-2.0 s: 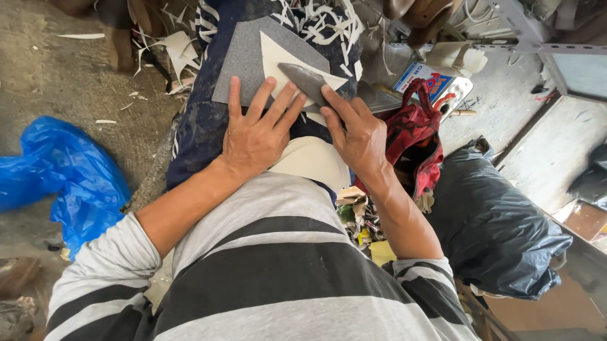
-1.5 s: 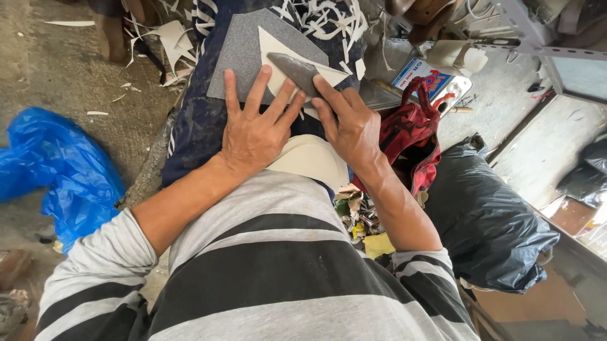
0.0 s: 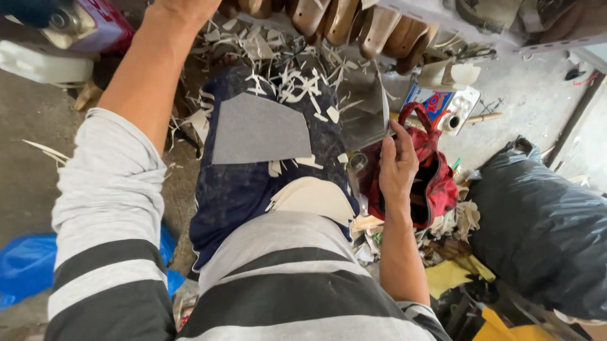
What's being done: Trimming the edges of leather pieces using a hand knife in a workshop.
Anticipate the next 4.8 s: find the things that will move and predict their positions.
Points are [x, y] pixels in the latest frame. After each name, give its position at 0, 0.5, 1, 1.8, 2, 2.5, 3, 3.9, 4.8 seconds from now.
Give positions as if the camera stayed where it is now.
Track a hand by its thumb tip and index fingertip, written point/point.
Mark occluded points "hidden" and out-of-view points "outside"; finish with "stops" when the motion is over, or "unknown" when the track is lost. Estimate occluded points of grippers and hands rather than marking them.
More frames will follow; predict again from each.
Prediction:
steel hand knife: [386, 116] [386, 137] [384, 143] [362, 138] [347, 143] [302, 150] [295, 140] [280, 126] [286, 133]
cream leather piece: [311, 197] [321, 197] [317, 196] [270, 141] [255, 122] [261, 123] stops
right hand: [389, 138]/[392, 124] [388, 161]/[393, 143] [384, 170]/[390, 151] [366, 164]/[374, 142] [350, 166]/[358, 145] [311, 174]/[315, 155] [307, 162]/[308, 145] [294, 146]/[290, 130] [298, 154]/[296, 137]

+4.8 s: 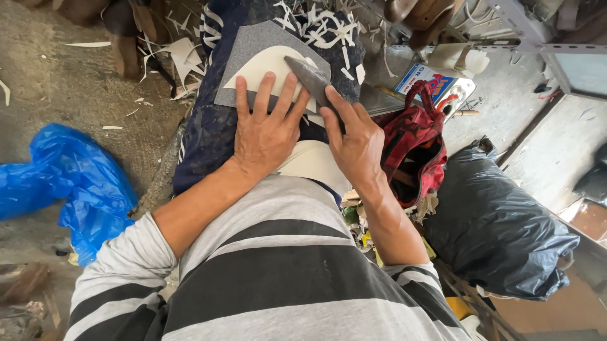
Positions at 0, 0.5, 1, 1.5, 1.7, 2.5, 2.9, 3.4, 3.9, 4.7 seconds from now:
steel hand knife: [314, 82] [339, 40] [361, 57] [313, 81] [312, 82] [302, 70] [346, 32] [380, 78] [334, 105] [314, 90]
cream leather piece: [272, 70] [283, 70] [282, 62] [279, 64] [282, 64] [286, 74] [299, 75] [276, 67] [273, 67] [271, 61]
left hand: [294, 112]/[308, 88] [309, 122]/[307, 98] [300, 115]/[309, 92] [295, 107]/[307, 90] [297, 111]/[312, 92] [298, 113]/[312, 96] [305, 118]/[313, 109] [271, 98]/[282, 85] [292, 109]/[309, 89] [292, 104]/[306, 89]
right hand: [324, 110]/[325, 89] [341, 75]/[349, 52] [364, 95]/[374, 73] [322, 113]/[329, 92] [323, 112]/[327, 90] [316, 97]/[315, 76] [349, 64]/[365, 36] [377, 110]/[393, 88] [345, 132]/[350, 111] [327, 113]/[330, 92]

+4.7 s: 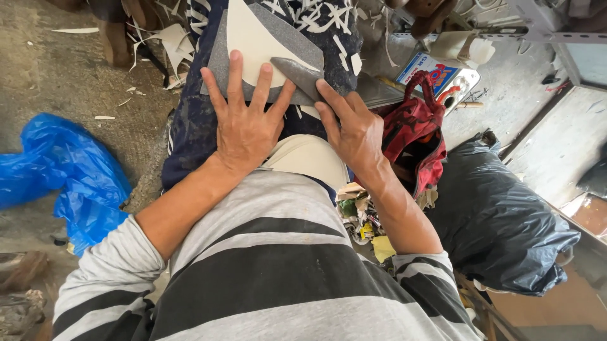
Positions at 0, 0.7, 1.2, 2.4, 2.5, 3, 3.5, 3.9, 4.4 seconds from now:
steel hand knife: [304, 79] [299, 70] [301, 76] [413, 60] [413, 62] [417, 87] [408, 106] [374, 99] [322, 97]
cream leather piece: [258, 47] [267, 55] [281, 67] hidden hidden hidden hidden hidden hidden
cream leather piece: [306, 157] [306, 157] [306, 157] [306, 157] [306, 157] [321, 160] [318, 160] [276, 63] [265, 56]
left hand: [282, 94]/[295, 78] [282, 108]/[298, 86] [281, 108]/[296, 87] unknown
right hand: [319, 104]/[322, 82] [314, 97]/[311, 78] [315, 100]/[312, 79] [411, 91]/[416, 73] [412, 94]/[416, 78] [410, 119]/[417, 100] [403, 138]/[408, 118] [373, 130]/[381, 107] [328, 128]/[336, 105]

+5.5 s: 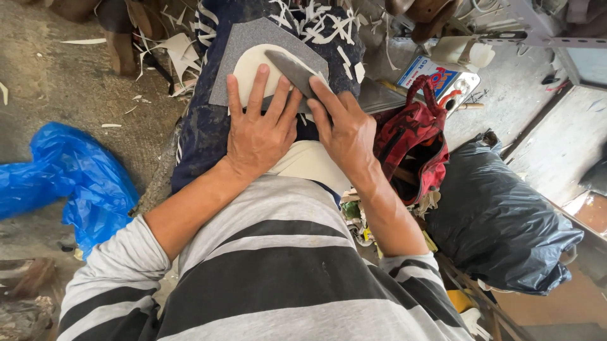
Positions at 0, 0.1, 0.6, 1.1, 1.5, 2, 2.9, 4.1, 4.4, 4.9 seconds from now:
steel hand knife: [299, 75] [302, 39] [308, 84] [307, 81] [306, 35] [307, 83] [298, 78] [437, 94] [373, 92] [328, 103]
cream leather piece: [266, 69] [271, 70] [265, 69] [264, 67] [277, 71] [270, 66] [277, 74] [273, 85] [265, 64] [267, 62]
left hand: [295, 111]/[300, 90] [299, 114]/[300, 94] [288, 112]/[302, 91] [301, 122]/[299, 90] [304, 125]/[302, 100] [292, 113]/[302, 88] [287, 112]/[302, 92] [260, 79]/[260, 82] [291, 122]/[303, 100] [287, 111]/[302, 89]
right hand: [313, 101]/[317, 80] [315, 72]/[321, 47] [316, 115]/[317, 95] [319, 112]/[325, 89] [316, 71]/[324, 43] [317, 113]/[317, 93] [310, 108]/[309, 87] [427, 123]/[439, 102] [374, 126]/[382, 105] [340, 130]/[345, 109]

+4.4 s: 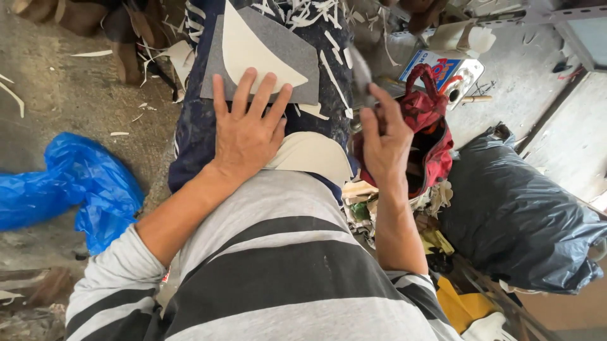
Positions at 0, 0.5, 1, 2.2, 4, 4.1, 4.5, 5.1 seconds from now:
steel hand knife: [362, 78] [318, 91] [307, 84] [300, 77] [408, 54] [410, 54] [406, 89] [390, 99]
cream leather piece: [252, 55] [255, 54] [251, 52] [269, 62] hidden hidden hidden hidden
cream leather piece: [309, 153] [309, 153] [309, 153] [309, 153] [309, 153] [309, 153] [320, 158] [284, 83]
left hand: [282, 112]/[291, 88] [278, 101]/[289, 77] [273, 96]/[287, 77] [278, 109]/[293, 86] unknown
right hand: [366, 112]/[372, 90] [331, 118]/[335, 96] [320, 108]/[324, 88] [318, 100]/[313, 80] [408, 87]/[409, 70] [409, 88]/[411, 69] [402, 120]/[405, 101] [388, 129]/[393, 107]

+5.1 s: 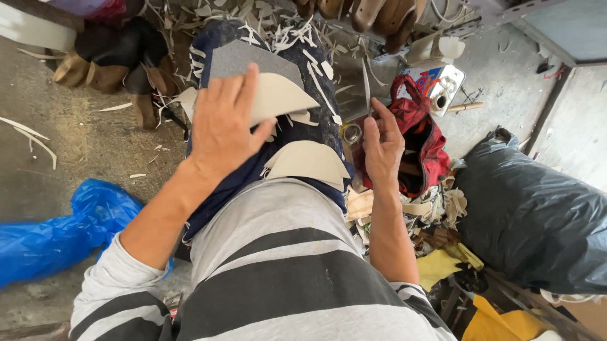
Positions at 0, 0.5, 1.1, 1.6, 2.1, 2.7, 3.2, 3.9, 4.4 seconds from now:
steel hand knife: [367, 95] [306, 93] [299, 96] [284, 83] [288, 81] [285, 83] [288, 67] [286, 87] [289, 71]
cream leather piece: [273, 96] [253, 79] [253, 80] [250, 80] [250, 81] [252, 85] [254, 84] [258, 82] [270, 85]
left hand: [274, 122]/[259, 71] [287, 117]/[281, 83] [280, 111]/[279, 83] [277, 108]/[277, 83] [274, 105]/[278, 81] [276, 110]/[282, 87] [287, 117]/[281, 89] [278, 115]/[279, 89] [278, 117]/[285, 90]
right hand: [370, 120]/[372, 102] [315, 118]/[318, 98] [307, 118]/[306, 102] [297, 106]/[295, 89] [303, 103]/[300, 86] [300, 107]/[298, 89] [298, 89]/[296, 70] [300, 111]/[298, 94] [299, 91]/[297, 73]

